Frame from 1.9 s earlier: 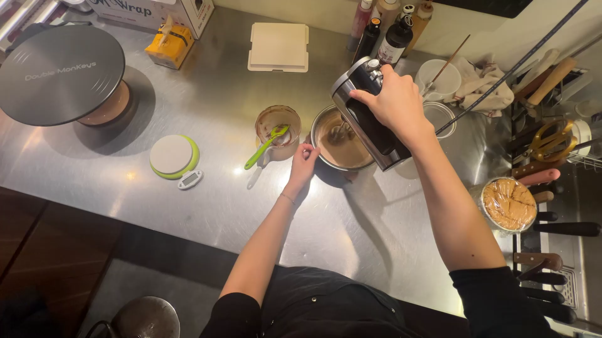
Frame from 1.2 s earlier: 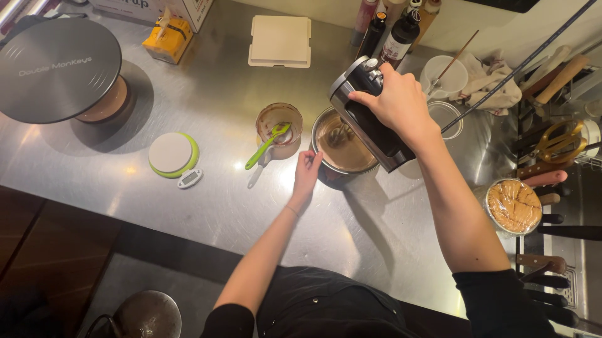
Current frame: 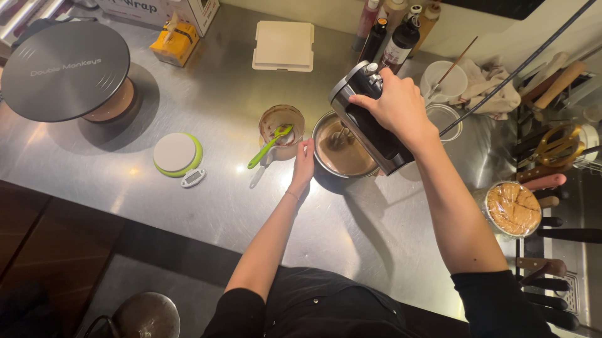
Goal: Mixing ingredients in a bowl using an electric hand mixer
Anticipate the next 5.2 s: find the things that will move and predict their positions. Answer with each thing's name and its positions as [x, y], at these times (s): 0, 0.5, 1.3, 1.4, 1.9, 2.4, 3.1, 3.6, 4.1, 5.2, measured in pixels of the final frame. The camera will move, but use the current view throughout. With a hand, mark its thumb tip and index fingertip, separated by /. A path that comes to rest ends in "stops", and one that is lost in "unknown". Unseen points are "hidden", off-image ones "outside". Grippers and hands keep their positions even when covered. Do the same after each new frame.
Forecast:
black and silver electric hand mixer: [372, 118] [370, 110] [388, 128] [384, 122] [387, 125] [388, 127] [384, 118] [389, 134] [386, 124] [378, 120]
left hand: [309, 140]/[312, 142] [336, 166]/[313, 157] [337, 160]/[317, 150] [339, 154]/[322, 142] [342, 167]/[317, 161] [338, 166]/[316, 160] [341, 169]/[320, 165] [329, 160]/[313, 153] [346, 169]/[319, 164] [344, 166]/[321, 160]
right hand: [354, 99]/[381, 80] [353, 87]/[380, 73] [369, 107]/[396, 93] [366, 99]/[394, 87] [369, 101]/[397, 91] [369, 106]/[398, 91] [368, 95]/[396, 85] [365, 113]/[392, 98] [369, 102]/[396, 89] [361, 97]/[389, 86]

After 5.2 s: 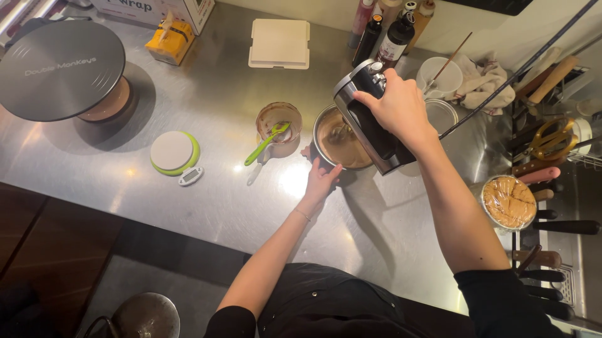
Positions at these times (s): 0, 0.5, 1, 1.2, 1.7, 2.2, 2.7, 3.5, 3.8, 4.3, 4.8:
black and silver electric hand mixer: [374, 117] [391, 138] [379, 126] [387, 133] [376, 116] [391, 137] [375, 121] [382, 119] [379, 118] [389, 133] [388, 129]
left hand: [341, 164]/[318, 158] [320, 149]/[311, 145] [337, 162]/[315, 155] [329, 156]/[312, 148] [335, 157]/[318, 158] [317, 146]/[312, 145] [341, 163]/[322, 164] [331, 155]/[318, 155] [330, 156]/[317, 156] [328, 154]/[319, 155] [335, 160]/[319, 156]
right hand: [357, 94]/[384, 83] [371, 118]/[398, 104] [363, 104]/[392, 95] [370, 110]/[401, 100] [360, 94]/[388, 85] [371, 117]/[400, 101] [360, 100]/[388, 91] [369, 94]/[398, 90] [367, 92]/[395, 89] [374, 112]/[404, 104] [374, 105]/[404, 98]

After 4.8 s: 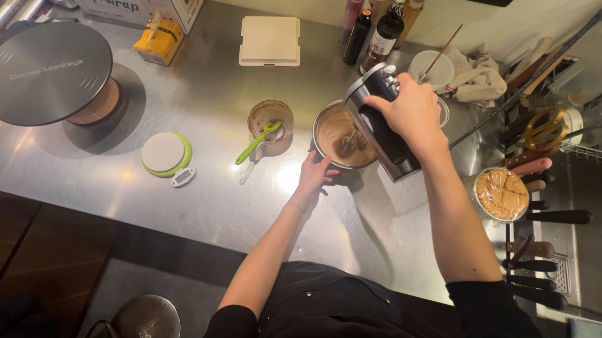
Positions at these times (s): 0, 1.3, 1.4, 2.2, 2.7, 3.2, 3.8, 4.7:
black and silver electric hand mixer: [382, 123] [379, 109] [378, 110] [382, 122] [379, 121] [384, 126] stops
left hand: [330, 155]/[314, 152] [340, 158]/[323, 160] [340, 159]/[323, 160] [334, 156]/[321, 158] [332, 152]/[321, 155] [322, 145]/[315, 145] [319, 148]/[343, 158] [290, 132]/[311, 136]
right hand: [366, 99]/[397, 91] [366, 65]/[385, 82] [375, 62]/[386, 85] [365, 103]/[388, 102] [362, 97]/[387, 93] [368, 104]/[391, 103] [370, 103]/[393, 103] [372, 106]/[396, 104]

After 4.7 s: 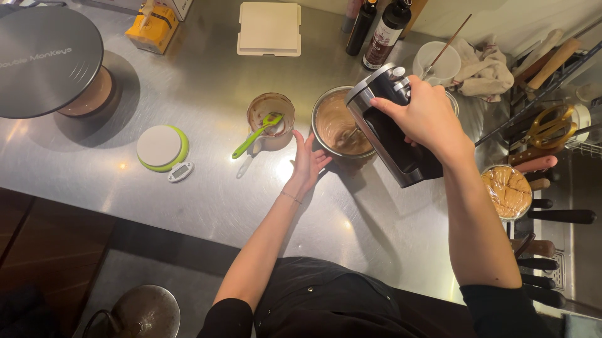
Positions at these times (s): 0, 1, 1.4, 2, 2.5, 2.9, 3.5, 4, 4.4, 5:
black and silver electric hand mixer: [393, 126] [395, 122] [384, 118] [390, 129] [378, 120] [389, 134] [374, 117] [393, 135] [377, 115] [386, 125]
left hand: [290, 129]/[312, 132] [293, 133]/[312, 144] [312, 146]/[324, 159] [280, 129]/[304, 142] [305, 146]/[320, 159] [285, 136]/[307, 147] [303, 141]/[319, 159] [284, 125]/[309, 142] [294, 138]/[307, 146] [343, 160]/[318, 158]
right hand: [377, 105]/[402, 103] [378, 100]/[402, 100] [366, 95]/[390, 95] [375, 109]/[396, 100] [362, 98]/[385, 95] [372, 112]/[394, 103] [360, 93]/[381, 88] [375, 116]/[394, 102] [364, 90]/[386, 80] [368, 106]/[394, 102]

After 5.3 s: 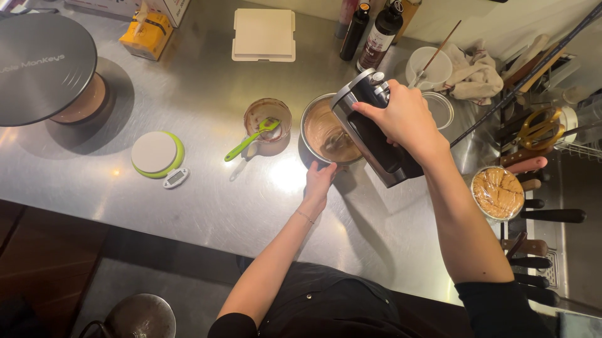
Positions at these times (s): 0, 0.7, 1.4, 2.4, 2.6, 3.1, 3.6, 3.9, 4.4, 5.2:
black and silver electric hand mixer: [376, 128] [391, 138] [367, 112] [377, 131] [393, 140] [380, 113] [380, 115] [376, 116] [387, 128] [388, 125]
metal mixing bowl of chocolate cream: [336, 130] [338, 131] [337, 130] [342, 137] [343, 133] [342, 133] [343, 133] [343, 132] [344, 134] [345, 138]
left hand: [338, 162]/[315, 161] [321, 157]/[312, 150] [325, 154]/[312, 148] [307, 146]/[321, 156] [296, 141]/[313, 151] [329, 159]/[326, 163] [312, 143]/[313, 148] [320, 154]/[318, 157] [328, 156]/[326, 161] [313, 146]/[312, 149]
right hand: [361, 109]/[384, 104] [373, 118]/[393, 105] [347, 87]/[378, 89] [361, 110]/[380, 100] [376, 117]/[396, 103] [362, 91]/[386, 87] [363, 94]/[388, 92] [357, 93]/[382, 90] [371, 107]/[394, 105] [367, 103]/[393, 94]

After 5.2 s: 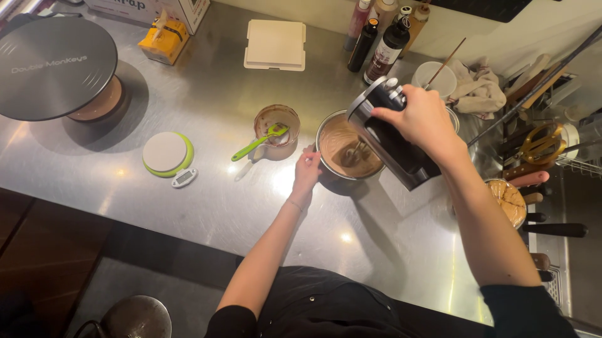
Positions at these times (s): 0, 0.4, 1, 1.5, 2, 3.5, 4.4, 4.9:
black and silver electric hand mixer: [393, 133] [389, 129] [389, 137] [391, 138] [395, 139] [392, 137] [379, 136] [366, 129]
metal mixing bowl of chocolate cream: [350, 146] [350, 145] [348, 143] [347, 146] [345, 142] [344, 136] [339, 139] [338, 141]
left hand: [318, 153]/[318, 156] [338, 171]/[336, 177] [323, 158]/[323, 161] [310, 143]/[309, 147] [300, 146]/[314, 161] [295, 142]/[307, 147] [280, 146]/[309, 162] [289, 145]/[308, 156]
right hand: [374, 111]/[398, 104] [375, 106]/[399, 107] [374, 113]/[395, 114] [379, 116]/[399, 117] [379, 116]/[401, 116] [376, 116]/[402, 110] [364, 118]/[387, 107] [351, 110]/[375, 103]

